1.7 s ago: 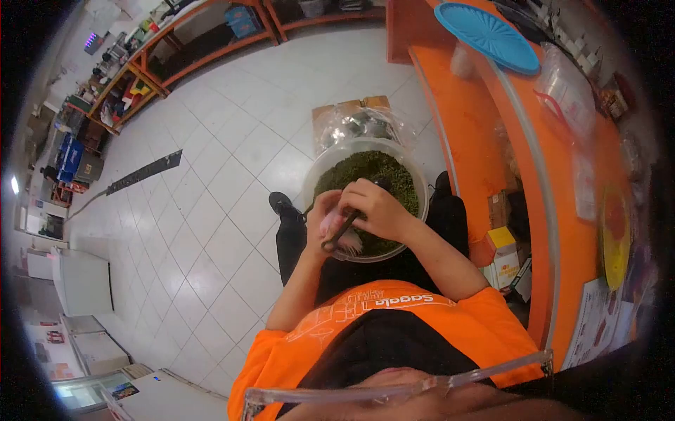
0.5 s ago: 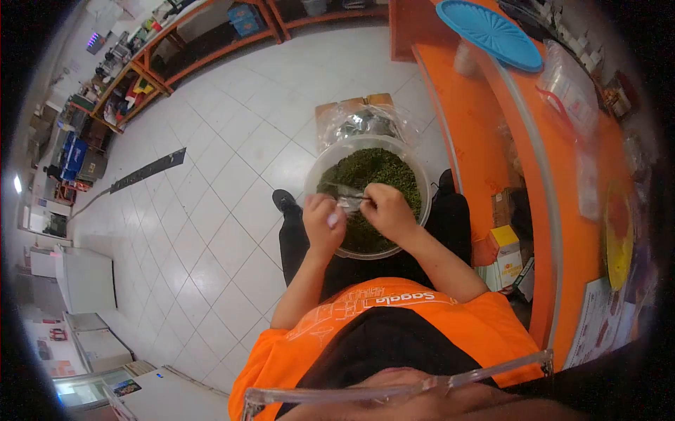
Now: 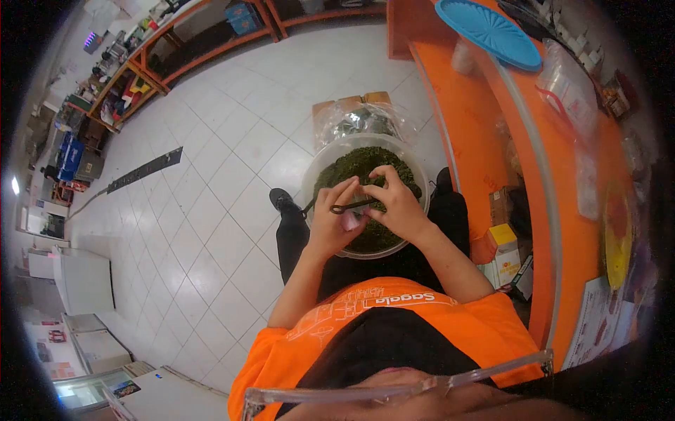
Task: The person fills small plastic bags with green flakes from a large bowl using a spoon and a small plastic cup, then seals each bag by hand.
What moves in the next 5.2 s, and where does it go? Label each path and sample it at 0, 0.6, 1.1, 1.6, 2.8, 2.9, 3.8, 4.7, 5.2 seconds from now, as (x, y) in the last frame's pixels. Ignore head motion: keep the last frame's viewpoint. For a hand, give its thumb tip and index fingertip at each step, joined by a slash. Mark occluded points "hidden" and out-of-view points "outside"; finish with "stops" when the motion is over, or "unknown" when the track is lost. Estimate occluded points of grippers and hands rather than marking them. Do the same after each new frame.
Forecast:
black long-handled spoon: (361, 203) (374, 199) (399, 173) (425, 155) (376, 196) (371, 196) (366, 205) (389, 139) (365, 210)
bundle of small empty plastic bags: (350, 221) (331, 217) (321, 218) (341, 214) (334, 217) (332, 218) (332, 220) (325, 217) (338, 213)
small clear zip bag: (355, 194) (339, 202) (329, 205) (351, 201) (355, 205) (352, 206) (350, 209) (357, 117) hidden
left hand: (361, 212)/(355, 180) (360, 212)/(327, 182) (354, 217)/(313, 187) (365, 215)/(345, 184) (344, 202)/(341, 199) (342, 203)/(340, 201) (344, 208)/(341, 205) (337, 208)/(319, 181) (352, 208)/(352, 187)
right hand: (370, 211)/(363, 191) (371, 205)/(376, 206) (390, 173)/(384, 183) (413, 154)/(403, 160) (372, 203)/(364, 184) (372, 202)/(364, 187) (370, 206)/(364, 199) (365, 153)/(361, 158) (370, 201)/(363, 197)

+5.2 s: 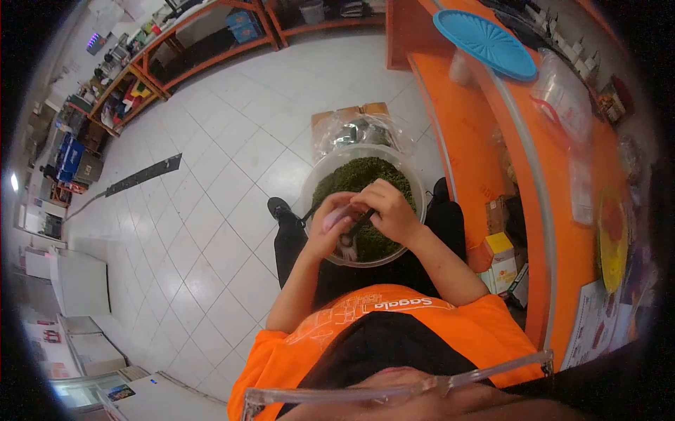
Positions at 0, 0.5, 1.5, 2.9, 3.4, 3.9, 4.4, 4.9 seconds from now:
black long-handled spoon: (363, 219) (364, 205) (366, 215) (414, 173) (363, 200) (349, 219) (365, 208) (368, 202)
bundle of small empty plastic bags: (336, 222) (336, 227) (353, 233) (332, 226) (338, 223) (335, 228) (334, 229) (326, 226)
small clear zip bag: hidden (349, 204) (344, 198) (340, 211) (350, 210) (341, 208) (350, 214) (345, 189)
left hand: (350, 217)/(350, 197) (352, 215)/(346, 212) (365, 227)/(364, 195) (357, 221)/(329, 194) (361, 223)/(340, 195) (356, 220)/(332, 194) (341, 214)/(339, 210) (336, 206)/(323, 190)
right hand: (368, 211)/(361, 207) (356, 219)/(361, 212) (370, 220)/(362, 200) (400, 174)/(394, 177) (367, 203)/(366, 196) (359, 221)/(352, 213) (369, 211)/(362, 200) (356, 189)/(362, 187)

